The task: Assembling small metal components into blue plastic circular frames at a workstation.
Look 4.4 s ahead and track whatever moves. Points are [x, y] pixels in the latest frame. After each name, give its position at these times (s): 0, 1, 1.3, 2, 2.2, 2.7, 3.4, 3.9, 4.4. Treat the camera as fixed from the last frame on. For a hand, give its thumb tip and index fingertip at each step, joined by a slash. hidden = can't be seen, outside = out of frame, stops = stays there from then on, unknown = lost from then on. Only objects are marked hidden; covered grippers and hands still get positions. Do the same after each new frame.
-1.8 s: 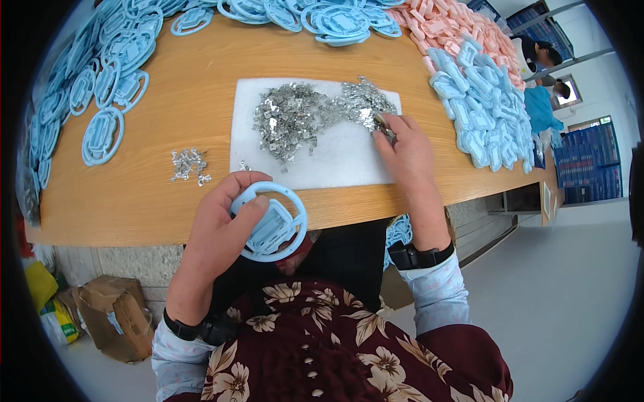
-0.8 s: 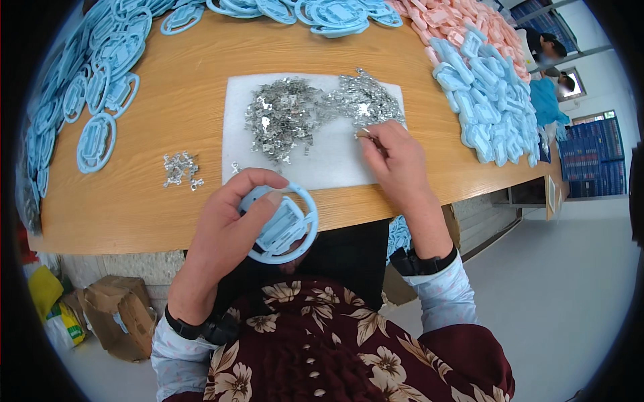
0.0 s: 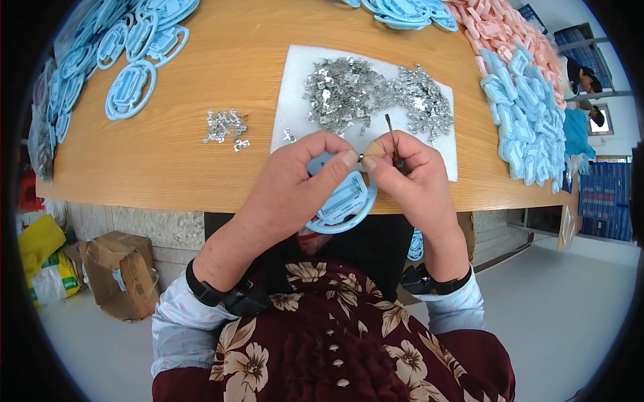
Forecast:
blue plastic circular frame: [339, 194] [323, 183] [325, 181] [329, 182] [328, 184] [330, 192] [313, 185] [313, 193] [455, 242]
small thin screwdriver: [393, 141] [366, 147] [357, 153] [364, 157] [366, 158] [371, 160] [377, 163] [387, 156] hidden
left hand: [346, 157]/[348, 161] [319, 149]/[325, 144] [319, 150]/[319, 135] [322, 151]/[321, 137] [324, 153]/[322, 138] [314, 158]/[330, 139] [317, 169]/[351, 163] [311, 175]/[356, 188] [309, 152]/[326, 153]
right hand: [366, 166]/[372, 162] [346, 168]/[356, 166] [349, 167]/[352, 154] [373, 190]/[357, 164] [375, 192]/[349, 157] [373, 170]/[358, 167] [347, 173]/[355, 146] [363, 170]/[351, 164] [473, 234]/[472, 242]

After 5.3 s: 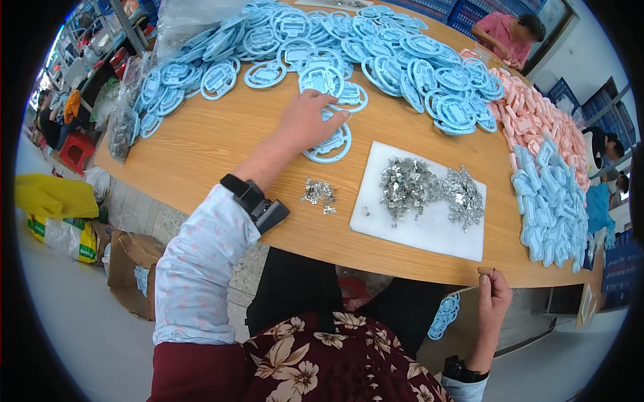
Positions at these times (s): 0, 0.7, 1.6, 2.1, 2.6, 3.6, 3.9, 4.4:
blue plastic circular frame: [326, 129] [392, 209] [339, 247] [354, 245] [362, 244] [370, 218] [360, 224] [363, 238]
small thin screwdriver: hidden hidden [392, 205] [400, 220] [400, 220] [419, 217] [434, 221] [397, 224]
small metal clip: [366, 211] hidden [373, 209] [369, 222] [376, 223] [402, 222] [407, 231] hidden
left hand: [345, 123]/[332, 100] [383, 226]/[388, 163] [333, 223]/[349, 219] [363, 224]/[363, 222] [369, 225]/[370, 224] [350, 210]/[358, 194] [352, 203]/[362, 195] [368, 215]/[367, 211]
right hand: [484, 277]/[481, 273] [451, 251]/[440, 242] [377, 219]/[383, 213] [381, 232]/[387, 224] [382, 231]/[383, 229] [406, 224]/[398, 229] [412, 233]/[410, 230] [389, 233]/[393, 222]

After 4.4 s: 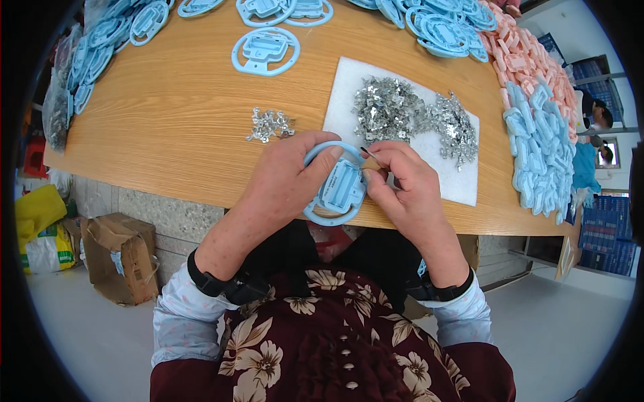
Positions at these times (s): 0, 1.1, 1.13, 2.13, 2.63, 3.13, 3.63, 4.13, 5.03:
blue plastic circular frame: [334, 183] [337, 183] [336, 183] [328, 189] [361, 186] [332, 234] [330, 227] [338, 198] [341, 183]
small thin screwdriver: [378, 162] hidden hidden hidden hidden hidden [390, 159] [423, 158] [382, 161]
left hand: [338, 153]/[336, 146] [340, 154]/[335, 144] [341, 155]/[335, 145] [330, 161]/[360, 164] [339, 174]/[351, 149] [343, 207]/[346, 205] [333, 194]/[338, 201] [338, 187]/[344, 160] [344, 168]/[333, 145]
right hand: [368, 175]/[373, 160] [380, 189]/[365, 166] [380, 190]/[365, 166] [370, 190]/[363, 167] [364, 232]/[366, 200] [386, 215]/[381, 207] [382, 167]/[388, 162] [399, 177]/[402, 177] [376, 183]/[387, 175]

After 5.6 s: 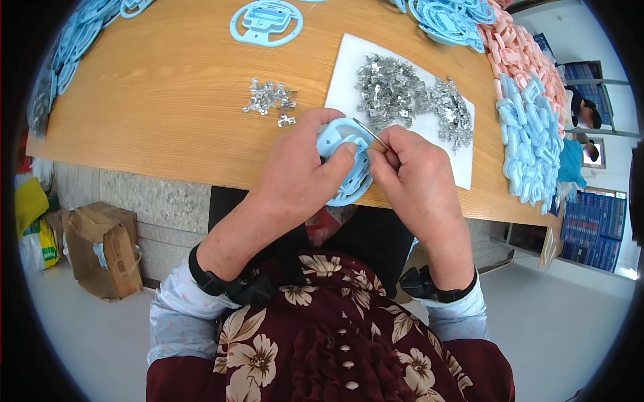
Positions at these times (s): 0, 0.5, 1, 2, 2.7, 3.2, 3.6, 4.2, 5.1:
blue plastic circular frame: [345, 162] [347, 164] [346, 162] [333, 176] [287, 206] [331, 171] [332, 162] [338, 165] [344, 167]
small thin screwdriver: [374, 137] [384, 140] hidden hidden [391, 107] hidden hidden hidden [373, 133]
left hand: [348, 147]/[336, 122] [349, 145]/[339, 122] [345, 143]/[343, 121] [354, 153]/[376, 153] [276, 190]/[289, 153] [309, 136]/[330, 127] [326, 130]/[338, 121] [332, 130]/[337, 121] [338, 125]/[341, 121]
right hand: [374, 153]/[385, 153] [374, 152]/[380, 150] [383, 149]/[379, 143] [368, 166]/[371, 141] [375, 110]/[375, 102] [453, 148]/[455, 142] [438, 137]/[442, 130] [446, 137]/[450, 139] [364, 150]/[374, 142]

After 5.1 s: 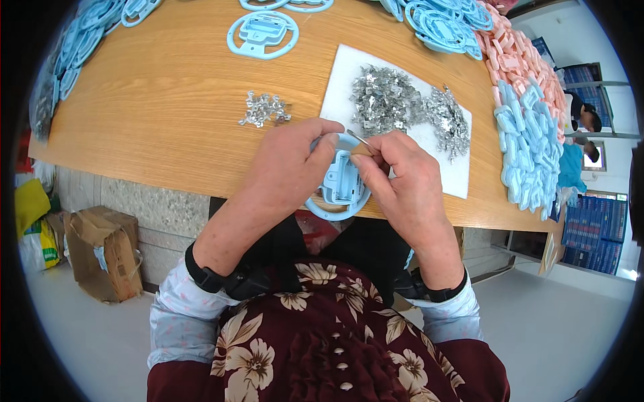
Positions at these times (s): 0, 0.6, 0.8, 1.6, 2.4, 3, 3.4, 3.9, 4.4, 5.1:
blue plastic circular frame: [338, 178] [337, 178] [339, 178] [339, 178] [340, 179] [338, 177] [373, 202] [347, 188] [348, 195] hidden
small thin screwdriver: [366, 145] [356, 179] [365, 167] hidden hidden [402, 160] [416, 165] [393, 175] [425, 174] [432, 164]
left hand: [332, 137]/[335, 132] [332, 136]/[334, 132] [333, 136]/[335, 132] [333, 136]/[334, 133] [331, 137]/[335, 135] [330, 136]/[339, 134] [351, 181]/[361, 158] [363, 173]/[381, 169] [365, 182]/[393, 197] [270, 30]/[253, 4]
right hand: [358, 161]/[367, 154] [354, 190]/[353, 162] [360, 182]/[360, 151] [380, 185]/[365, 160] [384, 186]/[369, 163] [386, 172]/[391, 153] [411, 177]/[394, 176] [371, 183]/[378, 149] [397, 183]/[389, 167] [473, 245]/[467, 253]

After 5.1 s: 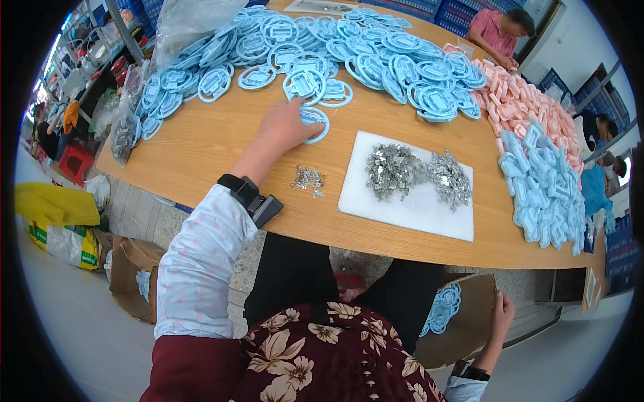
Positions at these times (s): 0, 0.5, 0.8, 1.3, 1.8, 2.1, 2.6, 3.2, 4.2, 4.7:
blue plastic circular frame: [307, 125] [354, 151] [388, 204] [366, 224] [363, 231] [363, 231] [368, 232] stops
small thin screwdriver: [425, 208] [429, 202] [431, 199] [445, 224] [425, 201] [423, 204] [412, 207] [420, 206] [393, 213] [391, 213]
left hand: [312, 121]/[300, 100] [349, 165]/[361, 106] [379, 217]/[392, 169] [363, 195]/[372, 195] [362, 201]/[369, 201] [367, 203]/[371, 202] [369, 205]/[372, 208] [369, 207]/[374, 207] [371, 207]/[373, 205] [375, 206]/[376, 203]
right hand: [499, 293]/[494, 302] [429, 215]/[423, 201] [412, 205]/[401, 199] [430, 219]/[432, 209] [416, 206]/[418, 199] [416, 210]/[419, 207] [407, 211]/[411, 206] [412, 213]/[414, 205] [396, 221]/[404, 221] [398, 220]/[406, 220]

